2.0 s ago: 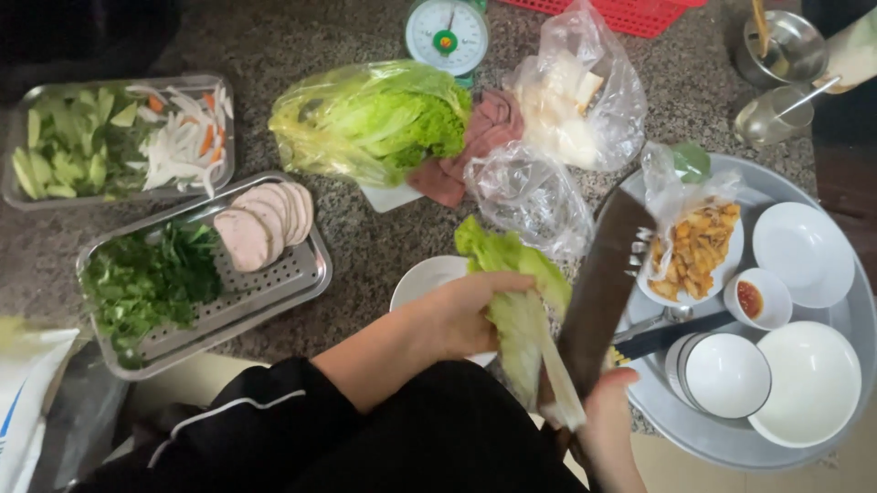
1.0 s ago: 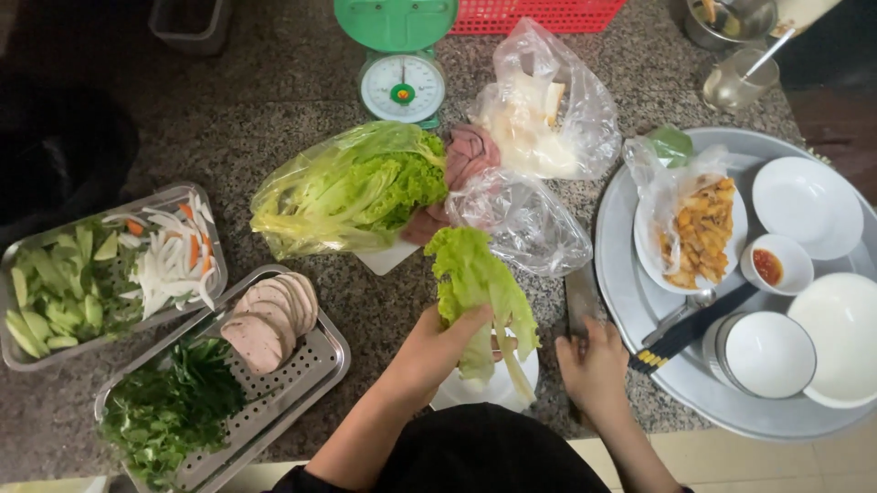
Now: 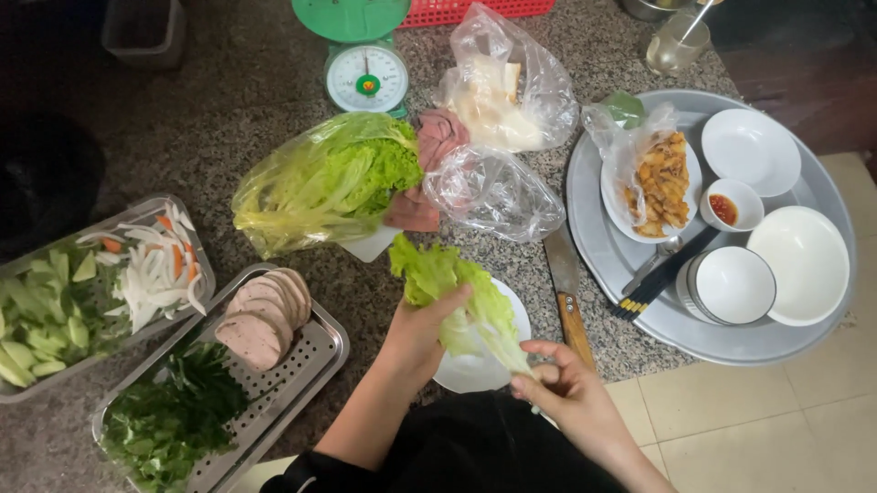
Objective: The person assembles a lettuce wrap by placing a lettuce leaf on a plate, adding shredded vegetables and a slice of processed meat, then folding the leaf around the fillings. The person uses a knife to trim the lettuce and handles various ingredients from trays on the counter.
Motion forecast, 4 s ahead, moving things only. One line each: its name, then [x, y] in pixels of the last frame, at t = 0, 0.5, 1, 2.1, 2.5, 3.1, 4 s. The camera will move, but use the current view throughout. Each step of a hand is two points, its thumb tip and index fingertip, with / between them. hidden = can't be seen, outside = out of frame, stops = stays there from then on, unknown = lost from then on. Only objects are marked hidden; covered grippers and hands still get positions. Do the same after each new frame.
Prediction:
lettuce leaf: [452, 294] [416, 263] [483, 314] [474, 329] [472, 328] [473, 325] [474, 335]
pale lettuce stem piece: [514, 360] [563, 307] [630, 246] stops
left hand: [466, 289]/[456, 263] [440, 268]/[432, 252] [475, 295]/[488, 301] [463, 340]/[450, 345] [468, 340]/[444, 339] [464, 350]/[460, 337] [438, 366]/[437, 334]
right hand: [516, 383]/[519, 352] [580, 338]/[583, 340] [535, 341]/[532, 312] [482, 338]/[486, 329] [480, 347]/[477, 345] [477, 368]/[471, 349] [476, 352]/[468, 341]

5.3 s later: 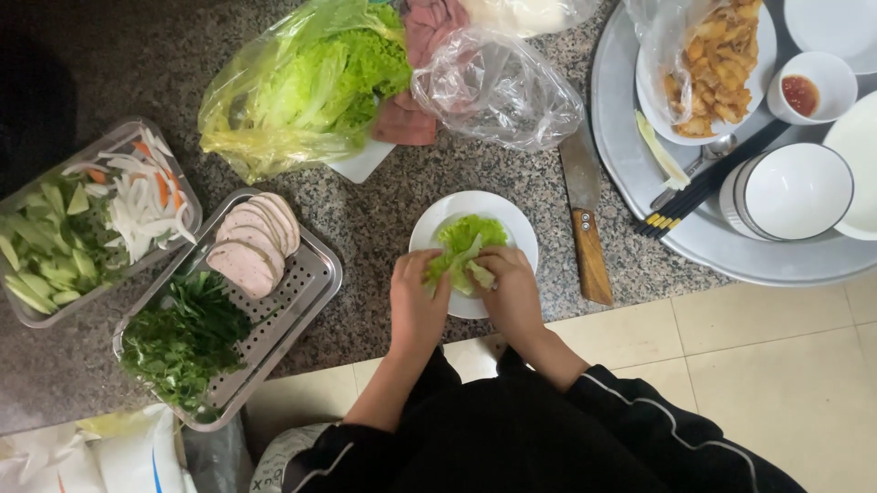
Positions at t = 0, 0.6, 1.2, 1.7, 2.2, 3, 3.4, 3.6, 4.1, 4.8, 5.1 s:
lettuce leaf: [467, 249] [464, 248] [468, 240] [472, 236] [469, 237] [467, 239] [465, 241] [466, 240] [462, 236] [424, 279] [326, 308]
left hand: [446, 275]/[439, 254] [459, 291]/[439, 261] [461, 276]/[462, 262] [466, 253]/[448, 231] [464, 261]/[452, 255] [459, 267]/[454, 255] [452, 283]/[451, 241] [455, 275]/[448, 238] [446, 262]/[434, 230] [434, 299]/[437, 294] [334, 342]/[331, 350]
right hand: [468, 271]/[472, 267] [470, 262]/[473, 252] [462, 286]/[474, 266] [466, 259]/[482, 252] [486, 240]/[491, 258] [464, 277]/[474, 251] [470, 258]/[469, 253] [477, 244]/[482, 245] [475, 243]/[501, 225] [436, 290]/[451, 280] [331, 319]/[344, 304]

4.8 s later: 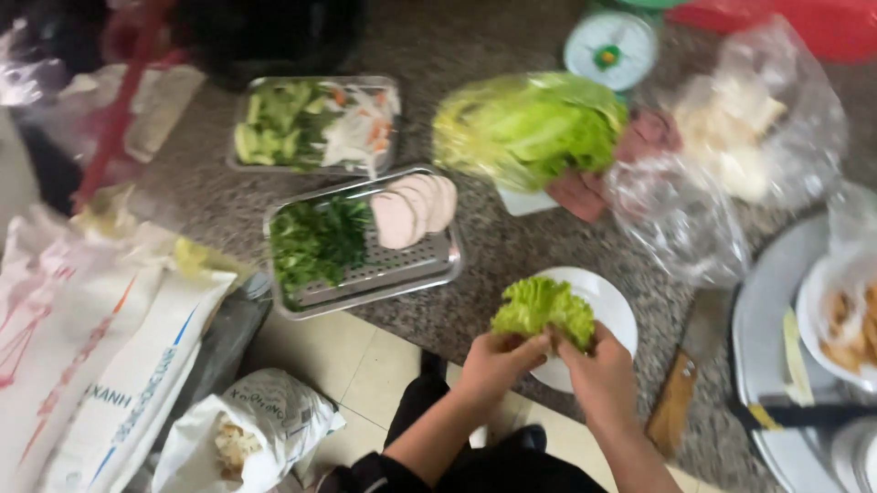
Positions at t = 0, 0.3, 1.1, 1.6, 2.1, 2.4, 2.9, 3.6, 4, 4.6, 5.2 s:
lettuce leaf: [543, 311] [459, 280] [136, 164] [188, 153] [216, 134] [188, 142] [144, 192] [149, 194] [217, 107] [246, 156] [466, 176]
metal tray of cucumber, onion and carrot: [315, 126] [315, 126] [315, 126] [315, 126] [315, 126] [315, 126] [315, 126] [315, 126] [323, 126] [356, 179] [551, 260]
cucumber slice: hidden hidden hidden [234, 119] [218, 130] [196, 138] [133, 190] [138, 192] [212, 100] [238, 149] [469, 168]
left hand: [545, 331]/[541, 330] [444, 310]/[440, 314] [128, 170]/[151, 178] [187, 160]/[204, 164] [215, 153]/[233, 147] [190, 156]/[206, 156] [134, 203]/[144, 198] [134, 200]/[150, 197] [210, 111]/[219, 124] [240, 180]/[244, 171] [430, 201]/[460, 183]
right hand: [551, 325]/[562, 327] [462, 290]/[473, 287] [264, 136]/[281, 139] [233, 125]/[242, 140] [217, 135]/[228, 140] [200, 155]/[211, 155] [254, 101]/[266, 116] [276, 90]/[284, 93] [393, 114]/[401, 128] [460, 153]/[434, 160] [681, 308]/[661, 310]

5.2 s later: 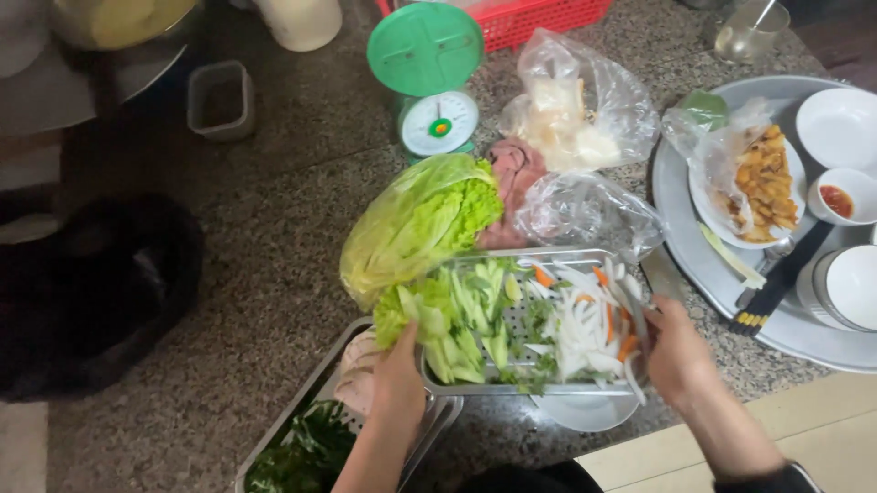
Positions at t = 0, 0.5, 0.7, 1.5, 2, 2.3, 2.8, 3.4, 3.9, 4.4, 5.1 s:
lettuce leaf: [411, 314] [352, 257] [356, 259] [532, 309] [555, 315] [542, 310] [530, 317] [532, 322] [533, 334] [230, 466] [266, 456]
metal tray of cucumber, onion and carrot: [528, 322] [449, 243] stops
cucumber slice: [408, 305] [347, 250] [357, 250] [533, 301] [556, 310] [542, 305] [532, 314] [535, 317] [535, 330] [216, 466] [254, 454]
white onion strip: hidden hidden hidden [563, 263] [568, 311] [547, 306] [550, 311] [552, 318] [551, 323] [242, 441] [277, 439]
yellow bag of lettuce: [421, 223] [375, 174] stops
crumpled clear plastic bag: [589, 216] [521, 160] [515, 150] stops
left hand: [400, 365]/[408, 321] [372, 285]/[353, 278] [372, 274]/[355, 290] [539, 321]/[536, 307] [566, 334]/[574, 319] [551, 329]/[559, 312] [539, 335]/[546, 326] [543, 334]/[547, 325] [538, 351]/[532, 334] [278, 488]/[246, 474] [271, 478]/[278, 458]
right hand: [661, 303]/[640, 303] [547, 199]/[532, 210] [548, 218]/[543, 219] [567, 289]/[572, 293] [588, 335]/[585, 328] [573, 333]/[570, 333] [556, 338]/[564, 337] [551, 338]/[559, 324] [560, 349]/[555, 335] [397, 377]/[396, 371] [375, 365]/[392, 379]

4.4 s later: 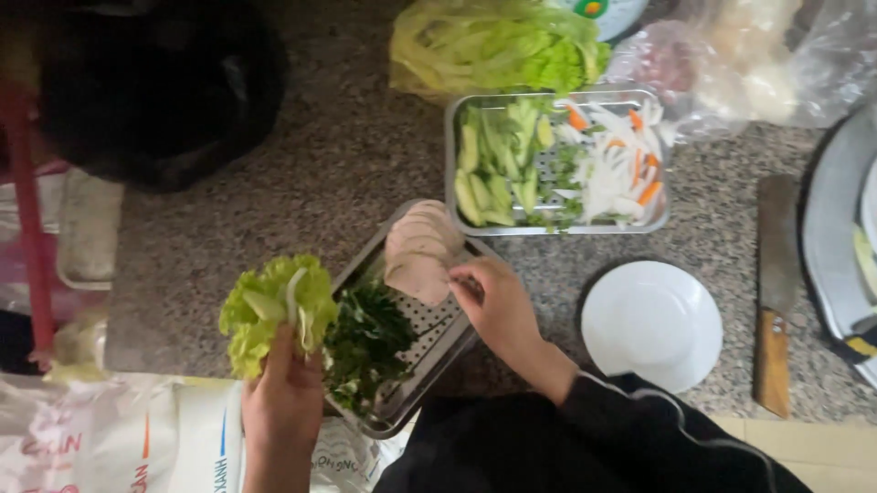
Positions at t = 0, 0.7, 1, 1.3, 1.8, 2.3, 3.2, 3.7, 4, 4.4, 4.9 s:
lettuce leaf: [277, 311] [310, 314] [327, 306] [331, 314] [328, 314] [291, 309] [341, 313] [351, 304] [523, 317] [638, 323] [657, 323]
cucumber slice: [265, 307] [300, 308] [317, 299] [322, 308] [320, 307] [277, 305] [330, 306] [338, 297] [518, 304] [633, 308] [655, 314]
white onion strip: [292, 293] [324, 302] [341, 294] [345, 304] [342, 303] [302, 297] [353, 303] [363, 296] [540, 314] [654, 321] [670, 330]
round slice of pork sausage: hidden hidden hidden hidden hidden hidden [399, 268] [435, 282] [630, 322] [674, 325] [690, 303]
stack of pork sausage slices: [422, 252] [410, 256] [412, 254] [411, 258] [408, 259] [398, 280] [430, 264] [422, 268] stops
left hand: [316, 345]/[290, 323] [312, 335]/[320, 320] [327, 327]/[336, 329] [331, 333]/[337, 333] [330, 332]/[333, 324] [292, 332]/[307, 329] [341, 334]/[346, 333] [348, 325]/[358, 306] [515, 335]/[516, 313] [639, 339]/[631, 318] [658, 331]/[638, 314]
right hand: [454, 285]/[453, 279] [433, 266]/[445, 285] [417, 264]/[466, 245] [396, 266]/[444, 251] [392, 267]/[432, 245] [393, 281]/[414, 256] [405, 277]/[424, 253] [441, 290]/[453, 282] [654, 329]/[649, 327] [687, 313]/[661, 291] [713, 301]/[702, 273]

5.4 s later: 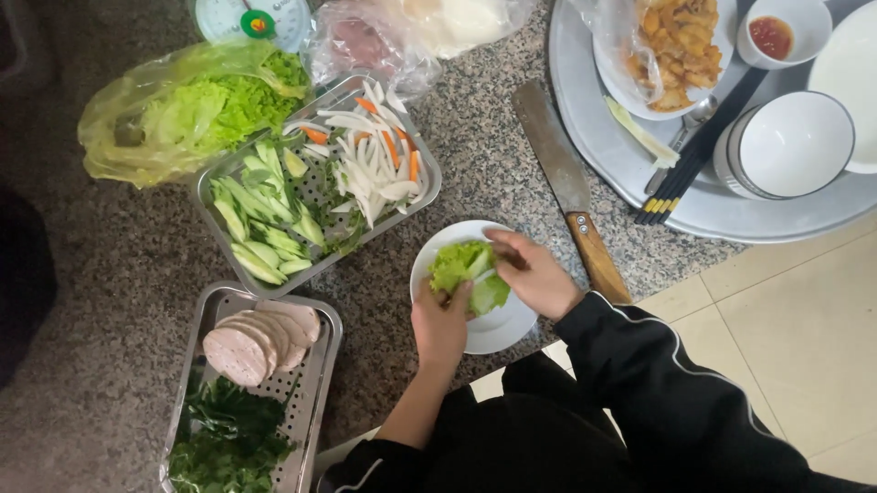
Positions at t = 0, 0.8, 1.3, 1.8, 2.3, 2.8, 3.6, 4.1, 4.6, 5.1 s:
cucumber slice: [477, 264] [479, 265] [477, 264] [474, 262] [477, 258] [471, 257] [463, 257] [464, 255] [465, 254] [465, 248]
round slice of pork sausage: [499, 252] hidden hidden hidden [491, 272] [478, 264] [482, 264] [484, 263] [481, 263] hidden
left hand: [467, 281]/[448, 275] [467, 278]/[428, 274] [472, 280]/[433, 266] [466, 279]/[441, 263] [472, 280]/[449, 265] [466, 290]/[447, 281] [464, 302]/[455, 290] [470, 290]/[465, 288] [455, 285]/[455, 297] [460, 291]/[465, 283]
right hand: [497, 265]/[485, 232] [492, 305]/[500, 300] [478, 293]/[493, 282] [471, 285]/[483, 273] [475, 281]/[483, 268] [484, 295]/[477, 280] [482, 290]/[479, 279] [490, 298]/[485, 281] [471, 285]/[480, 276] [482, 273]/[491, 274]

